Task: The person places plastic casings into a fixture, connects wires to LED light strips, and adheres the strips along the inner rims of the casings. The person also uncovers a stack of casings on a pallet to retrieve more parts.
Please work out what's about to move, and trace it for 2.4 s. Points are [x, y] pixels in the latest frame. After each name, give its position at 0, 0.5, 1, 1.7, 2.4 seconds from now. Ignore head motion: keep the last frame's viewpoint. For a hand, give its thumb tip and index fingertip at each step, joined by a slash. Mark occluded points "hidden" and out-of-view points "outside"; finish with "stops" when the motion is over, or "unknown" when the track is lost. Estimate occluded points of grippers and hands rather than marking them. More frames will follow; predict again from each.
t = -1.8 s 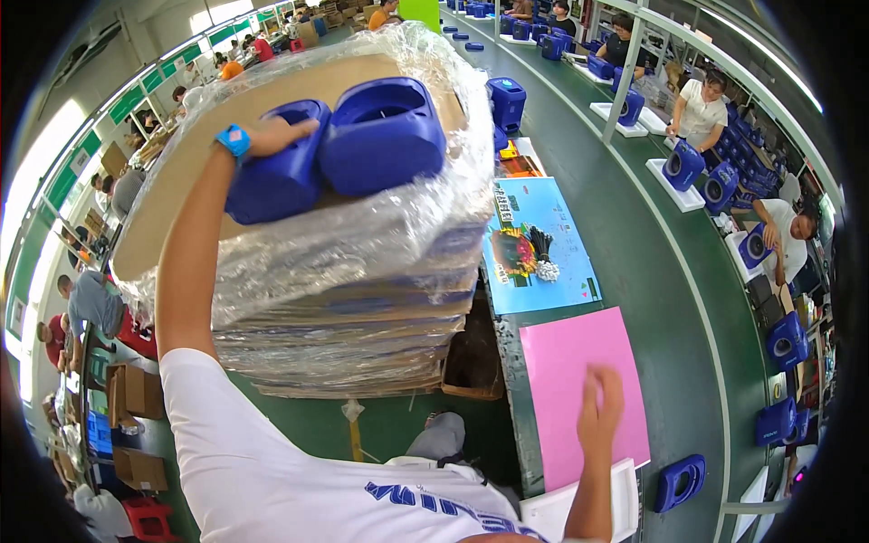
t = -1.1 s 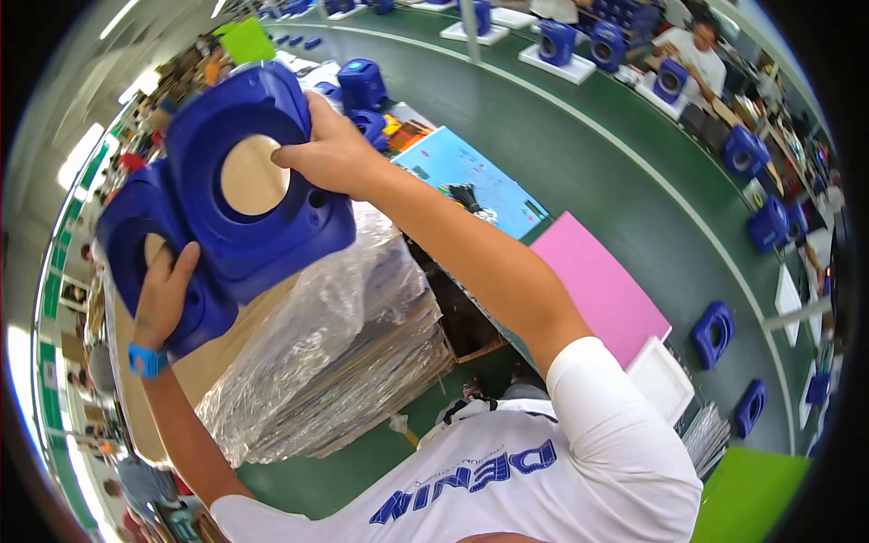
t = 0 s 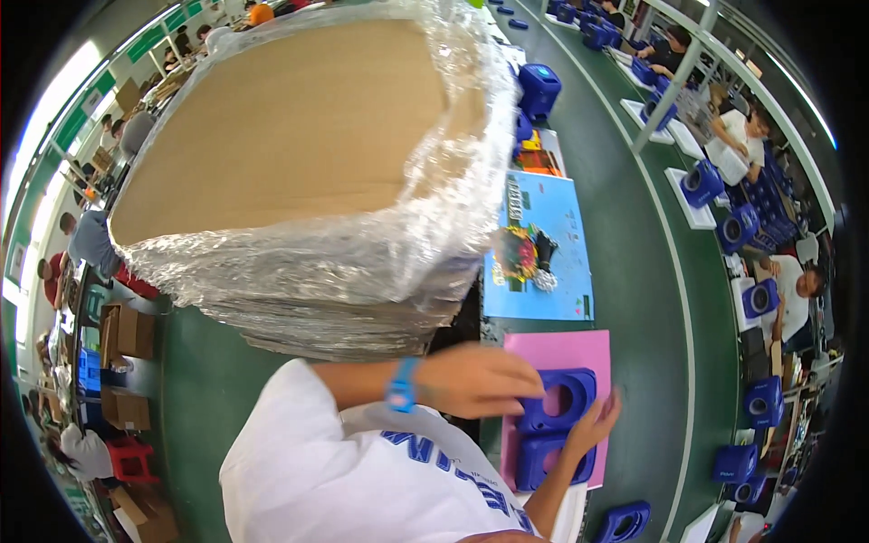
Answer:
large brown cardboard sheet: [292, 129] [292, 129] [292, 129] [292, 129] [312, 116]
clear plastic stretch wrap: [353, 258] [331, 267] [393, 273] [384, 294] [335, 311]
left hand: [516, 414]/[543, 395] [302, 266]/[304, 240] [373, 303]/[368, 261] [411, 332]/[418, 315] [247, 184]/[266, 159]
right hand: [604, 402]/[615, 392] [463, 191]/[447, 192] [500, 260]/[508, 230] [480, 282]/[483, 276] [504, 196]/[543, 148]

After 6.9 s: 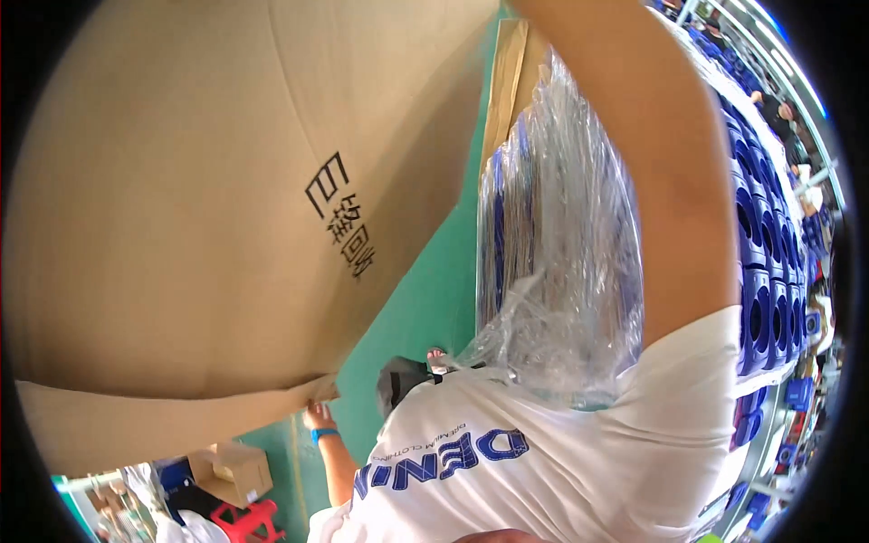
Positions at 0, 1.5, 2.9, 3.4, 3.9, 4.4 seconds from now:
large brown cardboard sheet: [244, 217] [337, 79] [532, 50] [452, 88] [374, 75] [404, 67]
left hand: [310, 402]/[304, 408] [210, 173]/[218, 173] [387, 92]/[389, 89] [360, 152]/[362, 157] [451, 59]/[472, 68] [496, 87]/[507, 109]

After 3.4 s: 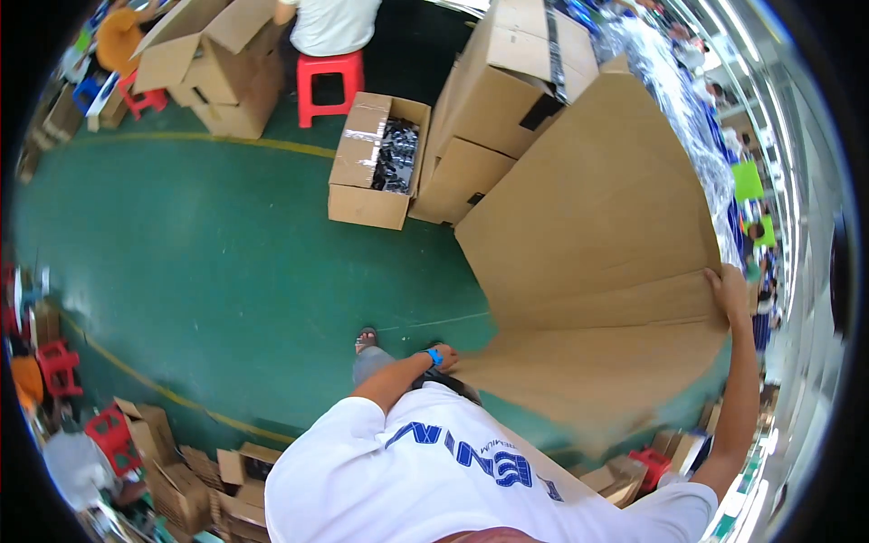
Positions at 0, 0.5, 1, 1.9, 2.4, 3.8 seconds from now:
large brown cardboard sheet: [604, 265] [612, 338] [607, 299] [611, 256] [632, 151] [619, 191]
left hand: [455, 357]/[452, 357] [563, 227]/[557, 211] [592, 218]/[577, 216] [600, 161]/[606, 159] [609, 97]/[606, 80] [569, 223]/[566, 216]
right hand: [709, 271]/[719, 274] [692, 404]/[690, 410] [645, 407]/[653, 411] [686, 301]/[691, 296] [652, 194]/[654, 201] [693, 174]/[703, 158]

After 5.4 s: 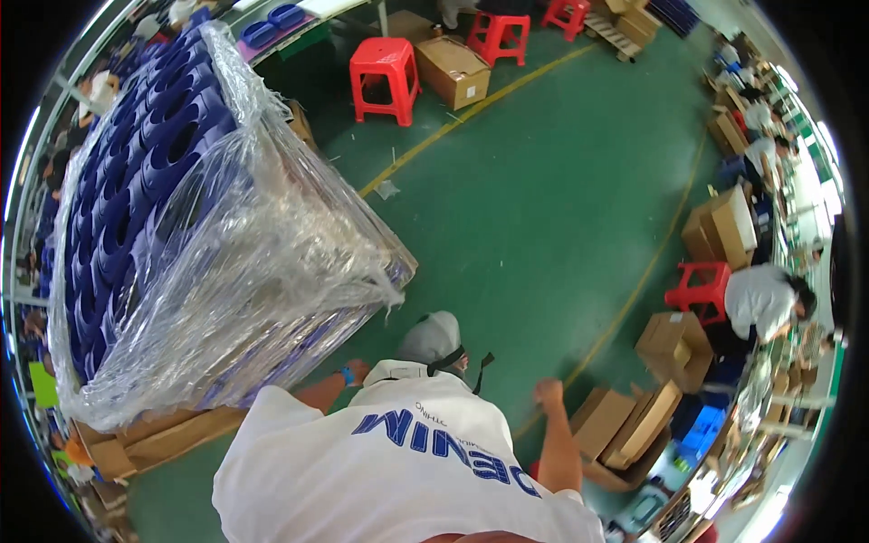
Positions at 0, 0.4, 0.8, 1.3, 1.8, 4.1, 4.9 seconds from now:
blue plastic casing: hidden hidden hidden hidden [166, 104] [245, 24] [273, 22]
blue plastic casing: hidden hidden hidden hidden [149, 143] hidden [136, 123]
left hand: [366, 387]/[363, 382] [387, 351]/[384, 349] [419, 253]/[415, 258] [385, 117]/[386, 121] [343, 99]/[345, 102] [241, 14]/[225, 21] [172, 50]/[157, 62]
right hand: [532, 394]/[532, 397] [556, 245]/[553, 250] [532, 193]/[532, 198] [448, 75]/[453, 78] [445, 61]/[445, 61] [322, 33]/[318, 35] [323, 35]/[321, 37]

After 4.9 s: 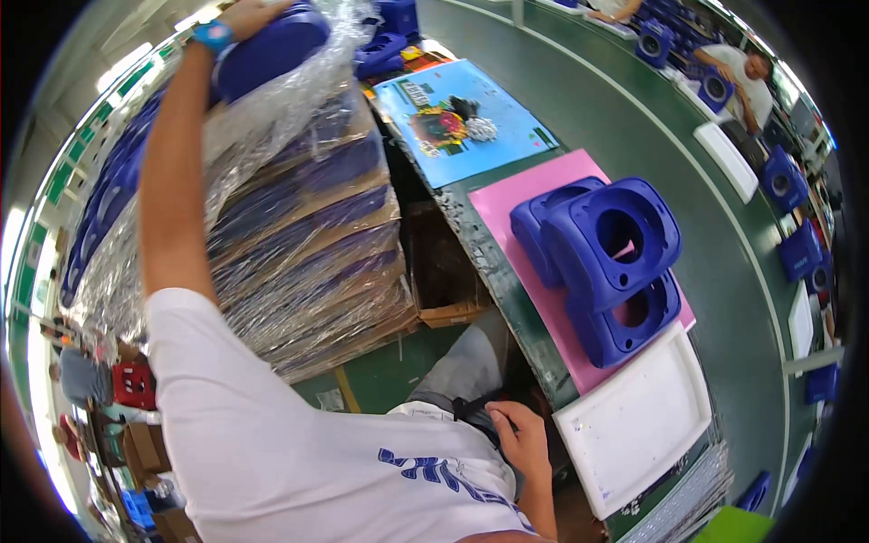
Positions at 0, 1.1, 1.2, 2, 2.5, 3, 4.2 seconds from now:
blue plastic casing: [272, 52] [513, 128] [511, 144] [691, 359] [642, 435] [630, 414] [638, 414]
left hand: [300, 9]/[298, 0] [525, 178]/[516, 160] [517, 185]/[510, 168] [648, 433]/[690, 399] [588, 481]/[638, 483] [585, 457]/[625, 448] [589, 454]/[625, 445]
right hand: [496, 416]/[494, 409] [511, 442]/[512, 433] [519, 453]/[519, 444] [619, 500]/[645, 490] [674, 460]/[675, 448] [478, 505]/[479, 509] outside

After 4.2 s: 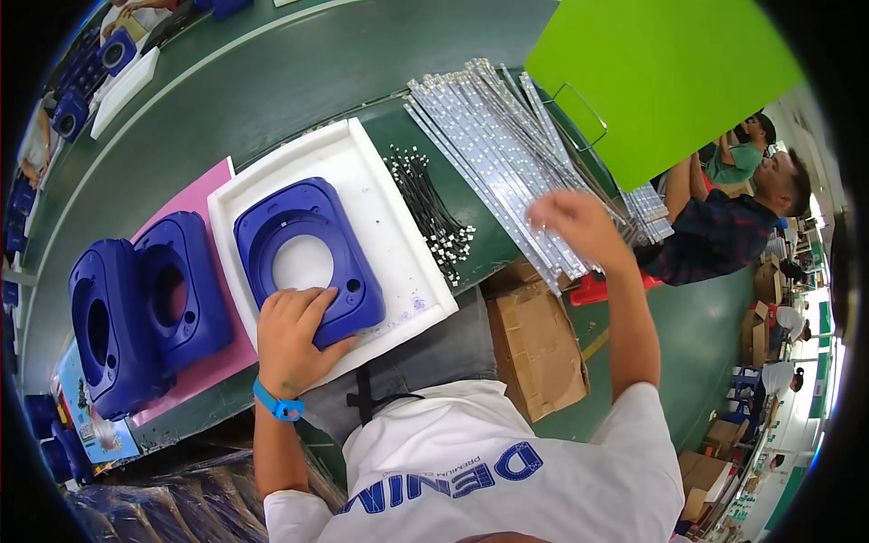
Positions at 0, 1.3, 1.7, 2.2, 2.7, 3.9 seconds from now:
LED light strip: hidden [299, 307] [210, 361] [277, 374] [271, 376] [276, 383]
left hand: [348, 342]/[334, 294] [239, 271]/[231, 237] [192, 267]/[207, 248] [291, 289]/[293, 263] [268, 289]/[283, 269] [270, 285]/[284, 265]
right hand: [537, 218]/[535, 225] [365, 345]/[358, 322] [445, 190]/[451, 183] [429, 194]/[441, 194] [440, 185]/[448, 190] [430, 175]/[444, 178]

